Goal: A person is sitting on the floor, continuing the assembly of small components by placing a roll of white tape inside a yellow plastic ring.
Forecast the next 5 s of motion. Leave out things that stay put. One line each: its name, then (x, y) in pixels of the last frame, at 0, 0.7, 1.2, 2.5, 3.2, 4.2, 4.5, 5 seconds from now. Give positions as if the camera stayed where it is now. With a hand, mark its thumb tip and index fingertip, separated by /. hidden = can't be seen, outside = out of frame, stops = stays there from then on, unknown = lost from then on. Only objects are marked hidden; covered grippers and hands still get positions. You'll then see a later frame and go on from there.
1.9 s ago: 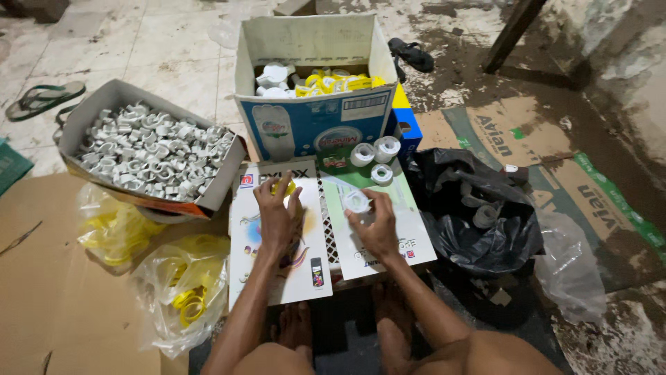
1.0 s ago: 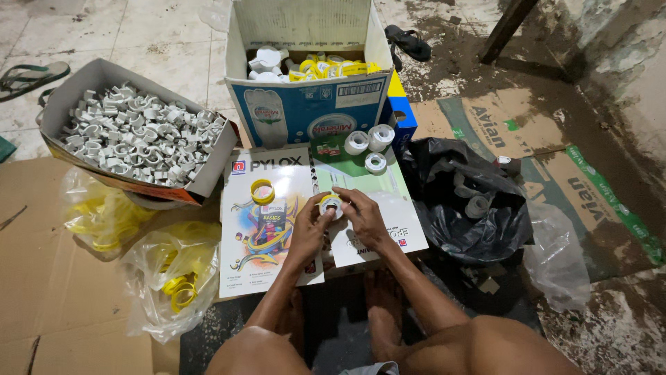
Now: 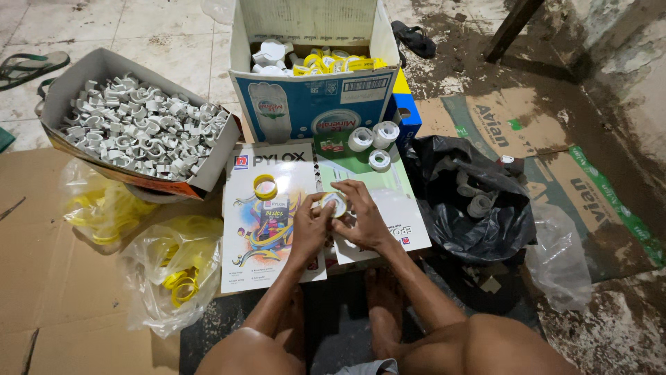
white tape roll: (334, 205) (370, 53) hidden hidden hidden hidden hidden hidden
yellow plastic ring: (333, 203) (367, 52) hidden hidden hidden hidden hidden hidden
white tape roll: (379, 159) (379, 159) (379, 159) (368, 173) (331, 200) (330, 203) (333, 203) (358, 74)
yellow plastic ring: (265, 186) (265, 186) (265, 186) (308, 190) (322, 198) (327, 200) (332, 203) (356, 71)
left hand: (332, 207)/(330, 201) (332, 209)/(340, 207) (333, 209)/(342, 209) (291, 191)/(298, 182) (330, 209)/(325, 192) (327, 207)/(328, 199) (320, 202)/(325, 195) (324, 200)/(335, 202)
right hand: (334, 224)/(335, 191) (359, 72)/(372, 43) (325, 64)/(332, 47) (361, 181)/(380, 168) (329, 218)/(329, 190) (335, 210)/(334, 194) (329, 218)/(333, 192) (340, 92)/(365, 71)

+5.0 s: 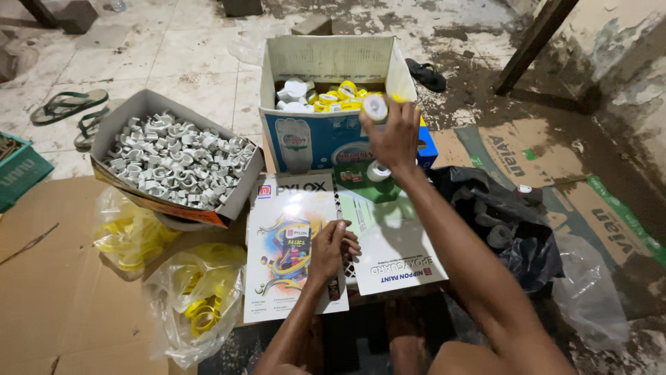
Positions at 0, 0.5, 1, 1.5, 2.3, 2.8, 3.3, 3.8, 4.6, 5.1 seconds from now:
clear plastic bag: (198, 300) (198, 300) (198, 300) (195, 290) (193, 297) (199, 257) (268, 235) (269, 232) (275, 235) (292, 225)
bunch of yellow plastic rings: (205, 307) (205, 307) (205, 307) (205, 307) (199, 291) (196, 264) (267, 252) (265, 245) (273, 246) (294, 233)
left hand: (343, 227)/(353, 228) (344, 228)/(354, 231) (327, 245)/(333, 245) (186, 331)/(180, 315) (155, 270)/(156, 264) (152, 231)/(162, 221) (279, 208)/(254, 189) (215, 242)/(221, 245) (266, 244)/(214, 208) (263, 218)/(280, 229)
right hand: (360, 124)/(383, 105) (384, 160)/(391, 148) (360, 234)/(360, 220) (359, 237)/(361, 227) (355, 236)/(356, 226) (351, 228)/(346, 220) (310, 256)/(307, 244) (324, 238)/(310, 242) (320, 242)/(314, 243) (327, 231)/(327, 223)

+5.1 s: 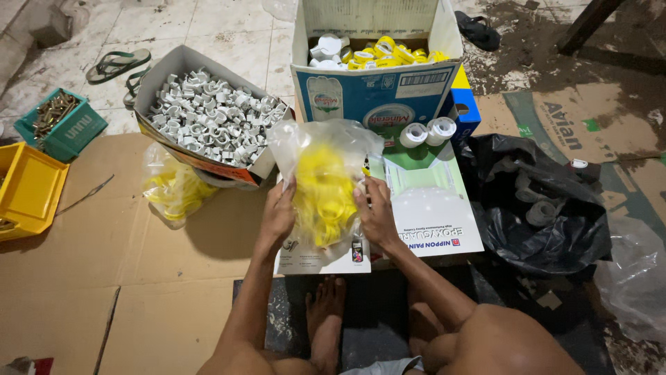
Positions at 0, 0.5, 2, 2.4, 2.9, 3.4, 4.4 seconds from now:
clear plastic bag: (323, 187) (315, 162) (309, 172) (308, 174) (306, 178) (309, 176) (287, 175)
bunch of yellow plastic rings: (325, 196) (325, 186) (347, 173) (348, 175) (350, 178) (355, 180) (367, 171)
left hand: (295, 178)/(311, 190) (280, 162)/(292, 167) (294, 201)/(305, 206) (292, 204)/(306, 204) (290, 202)/(304, 217) (287, 192)/(299, 196) (274, 188)/(269, 181)
right hand: (357, 195)/(358, 187) (358, 198)/(354, 181) (336, 227)/(337, 213) (345, 218)/(344, 215) (346, 211)/(342, 212) (359, 206)/(356, 192) (371, 200)/(364, 186)

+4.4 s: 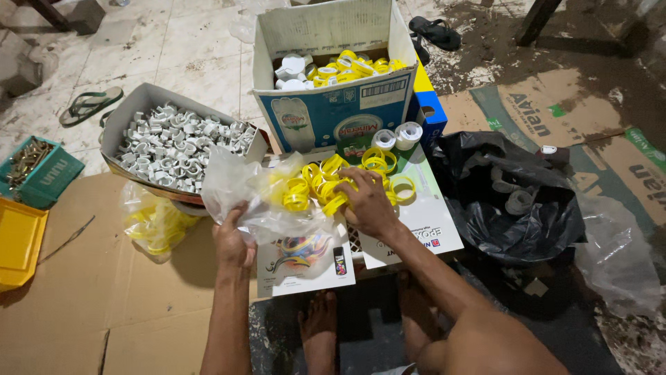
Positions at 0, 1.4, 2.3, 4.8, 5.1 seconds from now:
clear plastic bag: (260, 198) (268, 213) (201, 272) (226, 262) (251, 280)
bunch of yellow plastic rings: (338, 184) (355, 184) (352, 187) stops
left hand: (248, 212)/(243, 206) (255, 203)/(266, 211) (181, 275)/(180, 273) (248, 285)/(220, 279) (257, 284)/(208, 271)
right hand: (345, 212)/(337, 199) (305, 221)/(300, 205) (333, 240)/(329, 218) outside (418, 248)/(405, 241)

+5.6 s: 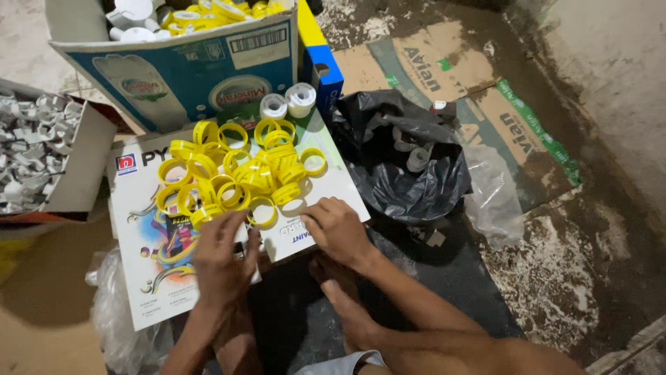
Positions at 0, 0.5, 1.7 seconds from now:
white tape roll: (417, 159) (410, 155) (265, 214)
left hand: (253, 233)/(245, 219) (268, 219)/(263, 217) (265, 215)/(270, 207)
right hand: (305, 222)/(305, 216) (412, 162)/(411, 159) (272, 231)/(262, 201)

